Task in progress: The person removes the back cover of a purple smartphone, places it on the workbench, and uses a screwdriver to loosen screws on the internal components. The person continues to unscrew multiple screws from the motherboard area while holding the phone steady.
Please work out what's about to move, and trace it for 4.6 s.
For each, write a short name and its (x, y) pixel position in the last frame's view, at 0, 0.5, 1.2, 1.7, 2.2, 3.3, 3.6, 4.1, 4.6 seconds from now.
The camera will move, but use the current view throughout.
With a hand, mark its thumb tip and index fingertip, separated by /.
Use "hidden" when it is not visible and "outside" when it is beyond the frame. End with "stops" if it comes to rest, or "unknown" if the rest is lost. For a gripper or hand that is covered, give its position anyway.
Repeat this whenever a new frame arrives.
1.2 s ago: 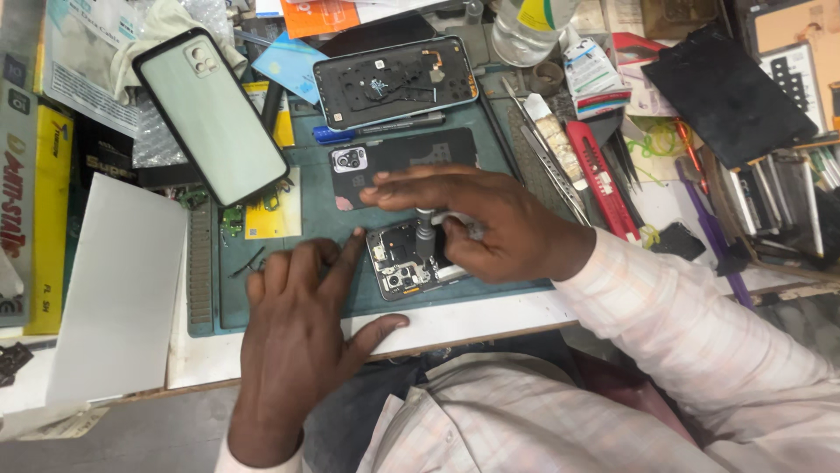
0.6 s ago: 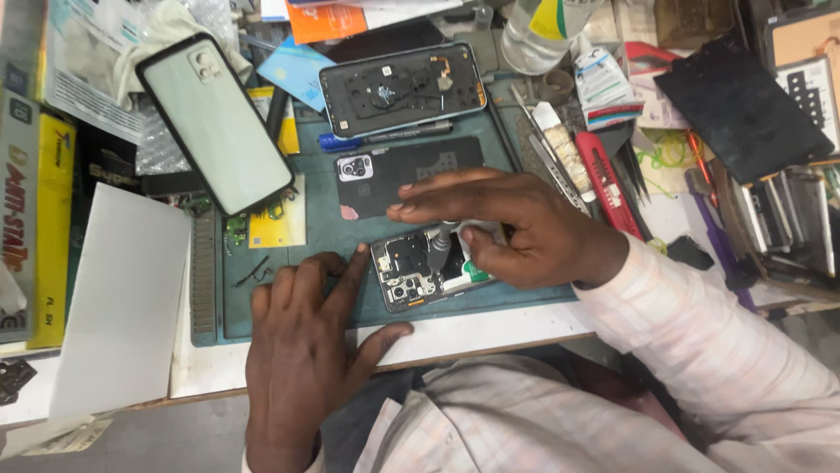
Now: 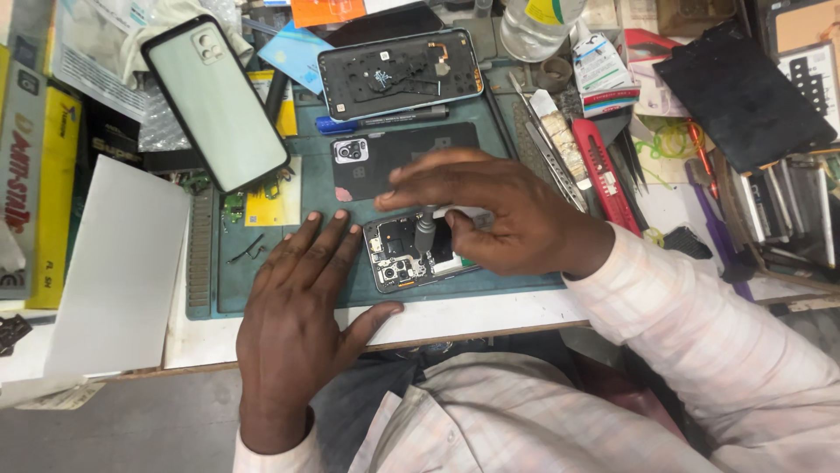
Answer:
silver precision screwdriver: (425, 229) (425, 228) (421, 228) (422, 221) (429, 208) (496, 100) (500, 96) (428, 217) (424, 235)
right hand: (451, 223)/(387, 198) (459, 221)/(385, 195) (441, 233)/(387, 187) (425, 239)/(383, 170) (435, 229)/(394, 145) (486, 92)/(494, 82) (488, 94)/(493, 72) (420, 245)/(393, 176) (416, 267)/(389, 210)

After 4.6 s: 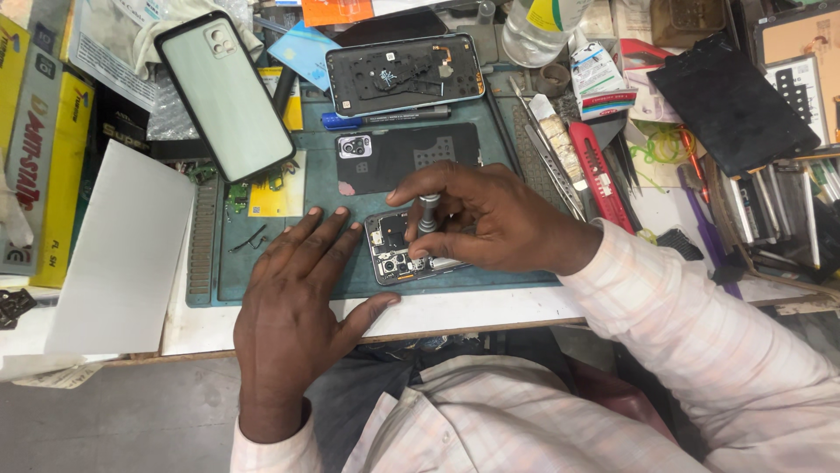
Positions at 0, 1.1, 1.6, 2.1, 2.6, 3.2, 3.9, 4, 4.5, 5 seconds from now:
silver precision screwdriver: (427, 225) (425, 223) (428, 212) (429, 219) (431, 224) (447, 183) (428, 225) (425, 227) (422, 229) (415, 241)
opened smartphone with exposed motherboard and battery: (438, 238) (438, 238) (438, 238) (438, 238) (438, 238) (446, 242) (435, 258) stops
left hand: (397, 299)/(352, 229) (397, 297)/(353, 227) (396, 296)/(354, 226) (398, 299)/(353, 228) (398, 299)/(353, 228) (394, 291)/(367, 215) (385, 305)/(362, 221) stops
right hand: (418, 256)/(393, 199) (440, 224)/(388, 173) (421, 236)/(388, 169) (422, 244)/(388, 180) (430, 244)/(387, 188) (436, 212)/(412, 141) (421, 249)/(386, 188) (418, 254)/(383, 190) (417, 255)/(384, 194) (424, 266)/(375, 213)

